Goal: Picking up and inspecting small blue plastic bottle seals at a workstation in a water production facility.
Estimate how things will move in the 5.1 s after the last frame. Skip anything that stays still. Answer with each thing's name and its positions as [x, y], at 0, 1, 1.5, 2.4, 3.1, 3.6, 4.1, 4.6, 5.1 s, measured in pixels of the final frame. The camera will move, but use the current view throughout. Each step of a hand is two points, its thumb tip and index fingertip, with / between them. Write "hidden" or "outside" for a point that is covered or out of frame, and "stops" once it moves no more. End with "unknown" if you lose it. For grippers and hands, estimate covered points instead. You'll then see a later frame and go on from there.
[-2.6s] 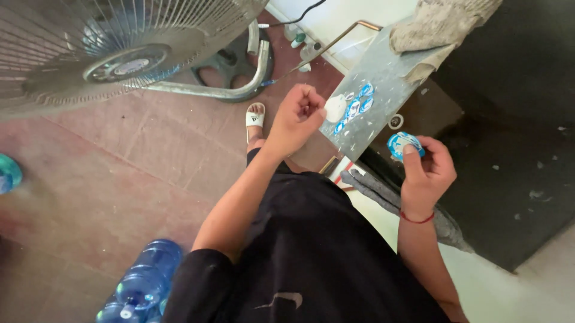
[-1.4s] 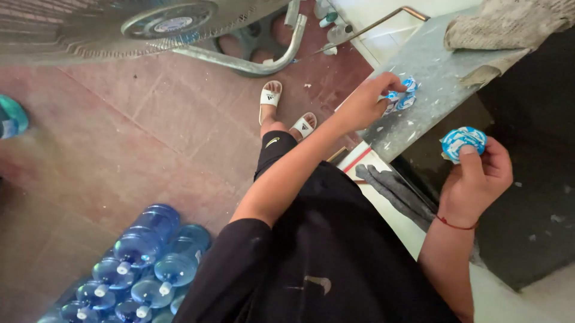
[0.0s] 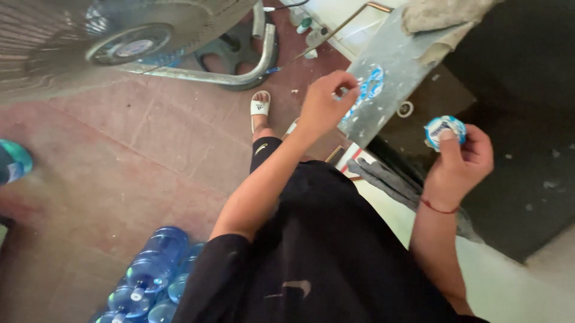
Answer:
stack of blue bottle seals: [445, 132] [442, 124] [451, 124] [352, 110] [453, 138] [432, 140] [365, 117] [428, 149] [431, 151]
blue and white bottle seal: [374, 88] [375, 91] [372, 89] [348, 100] hidden hidden hidden hidden hidden
blue and white bottle seal: [376, 74] [376, 74] [376, 74] [376, 74] [375, 70] [360, 66] [358, 114] hidden hidden
left hand: [357, 90]/[358, 89] [381, 84]/[372, 77] [369, 86]/[361, 78] [343, 108]/[335, 101] [368, 69]/[378, 65] [358, 56]/[360, 59] [357, 108]/[348, 106] [357, 73]/[357, 77] [378, 68]/[365, 69]
right hand: [447, 132]/[458, 128] [444, 125]/[457, 120] [453, 126]/[463, 124] [340, 113]/[358, 101] [447, 137]/[467, 133] [429, 139]/[445, 132] [361, 123]/[372, 108] [429, 147]/[441, 142] [435, 151]/[445, 147]

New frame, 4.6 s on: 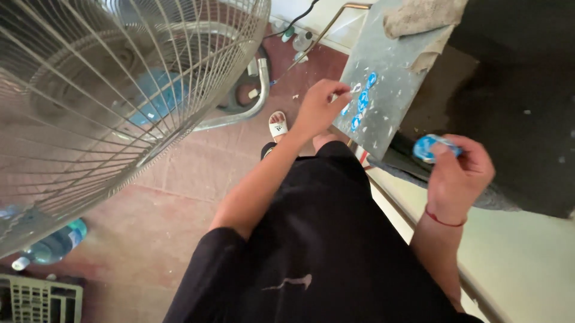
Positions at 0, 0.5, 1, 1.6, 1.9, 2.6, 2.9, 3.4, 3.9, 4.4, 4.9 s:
stack of blue bottle seals: [437, 148] [440, 148] [421, 144] [368, 159] [462, 136] [442, 135] [435, 139] [401, 130] [430, 139] [441, 143] [441, 139]
blue and white bottle seal: [371, 80] [370, 81] [348, 76] [357, 148] hidden hidden hidden hidden hidden hidden hidden
blue and white bottle seal: [363, 100] [363, 100] [363, 100] [363, 100] [363, 100] [365, 105] [364, 109] [359, 139] hidden hidden hidden
left hand: [350, 94]/[351, 96] [368, 76]/[357, 81] [338, 75]/[335, 86] [351, 143]/[358, 147] [340, 102]/[342, 107] [357, 97]/[363, 98] [348, 100]/[352, 100] [345, 134]/[342, 137] [340, 99]/[347, 84] [359, 122]/[364, 116] [360, 115]/[365, 116]
right hand: [437, 146]/[447, 140] [443, 147]/[452, 141] [424, 143]/[433, 135] [360, 148]/[362, 141] [455, 137]/[472, 131] [442, 140]/[455, 132] [434, 142]/[447, 135] [406, 135]/[409, 124] [429, 137]/[441, 128] [443, 142]/[455, 138] [442, 140]/[455, 134]

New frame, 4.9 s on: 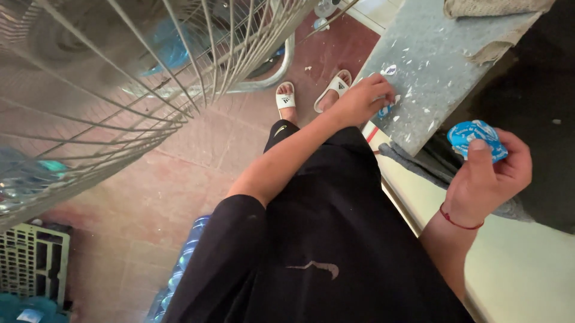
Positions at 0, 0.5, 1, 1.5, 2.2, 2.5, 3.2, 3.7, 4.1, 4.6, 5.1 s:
stack of blue bottle seals: [477, 140] [473, 141] [471, 145] [467, 144] [419, 141] [422, 150] [461, 172] [463, 174] [463, 172] [410, 147] [518, 165]
blue and white bottle seal: [385, 110] [385, 110] [387, 107] [396, 113] [420, 130] [427, 136] hidden hidden hidden hidden hidden
white seal scrap with dark print: [390, 70] [390, 70] [390, 70] [390, 70] [390, 70] [390, 70] [385, 70] [387, 69] [373, 57] [412, 138] hidden
left hand: [386, 101]/[392, 102] [378, 105]/[380, 105] [378, 114]/[383, 114] [368, 99]/[367, 100] [398, 137]/[395, 137] [412, 163]/[421, 144] [376, 76]/[383, 65] [379, 68]/[378, 70] [354, 62]/[360, 66] [403, 142]/[398, 141] [358, 99]/[357, 106]
right hand: [478, 142]/[493, 137] [475, 142]/[489, 137] [473, 145]/[487, 141] [470, 144]/[484, 140] [422, 144]/[433, 130] [405, 163]/[432, 140] [454, 165]/[471, 167] [456, 167]/[472, 169] [454, 168]/[472, 170] [417, 147]/[420, 136] [520, 164]/[538, 165]

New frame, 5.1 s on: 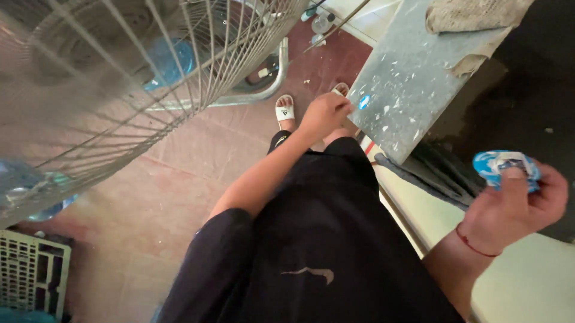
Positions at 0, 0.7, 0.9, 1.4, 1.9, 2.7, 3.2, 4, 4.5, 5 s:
stack of blue bottle seals: [506, 170] [485, 170] [482, 173] [469, 178] [432, 172] [477, 157] [457, 156] [460, 153] stops
small blue seal piece: [364, 102] [366, 102] [364, 104] [361, 102] [349, 132] hidden hidden hidden hidden hidden
left hand: [351, 107]/[350, 114] [368, 96]/[358, 102] [362, 99]/[354, 104] [354, 102]/[348, 108] [344, 128]/[339, 135] [348, 104]/[343, 113] [352, 97]/[355, 102] [355, 91]/[359, 95] [357, 86]/[361, 92] [357, 84]/[361, 91]
right hand: [508, 169]/[525, 169] [492, 171]/[506, 169] [488, 173]/[503, 170] [475, 179]/[492, 179] [433, 171]/[445, 170] [474, 153]/[487, 154] [459, 152]/[464, 149] [463, 150]/[467, 148] stops

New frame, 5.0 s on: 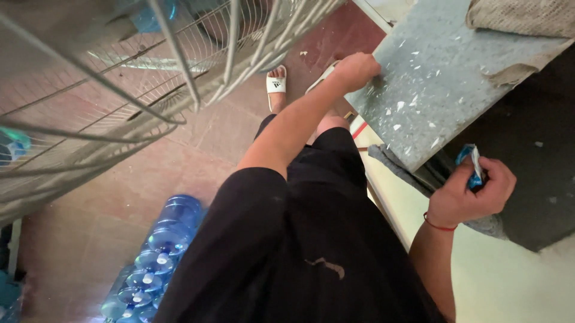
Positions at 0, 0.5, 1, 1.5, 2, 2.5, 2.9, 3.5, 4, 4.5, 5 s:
stack of blue bottle seals: [470, 166] [475, 166] [479, 167] [482, 168] [485, 171] [485, 172] [480, 177] [469, 166] [476, 163] [473, 160] [457, 156]
left hand: [361, 68]/[364, 77] [375, 74]/[365, 78] [382, 67]/[388, 72] [384, 89]/[391, 94] [359, 129]/[354, 137] [334, 157]/[331, 158] [329, 149]/[322, 150] [366, 120]/[353, 126] [351, 106]/[351, 107] [391, 116]/[383, 116] [383, 113]/[392, 118]
right hand: [472, 159]/[480, 160] [476, 163]/[485, 161] [480, 163]/[488, 163] [483, 164]/[491, 163] [487, 165]/[494, 164] [487, 168]/[495, 169] [481, 173]/[490, 172] [471, 165]/[476, 165] [476, 160]/[483, 159] [474, 156]/[480, 156] [459, 154]/[465, 152]

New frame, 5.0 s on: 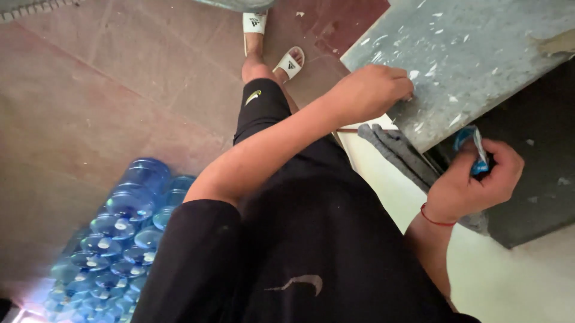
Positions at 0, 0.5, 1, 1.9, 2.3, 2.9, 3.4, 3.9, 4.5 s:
left hand: [389, 90]/[398, 97] [399, 90]/[399, 96] [395, 88]/[396, 94] [391, 85]/[387, 91] [397, 85]/[378, 89] [403, 76]/[401, 81] [408, 68]/[394, 74] [394, 62]/[397, 71] [394, 58]/[401, 68]

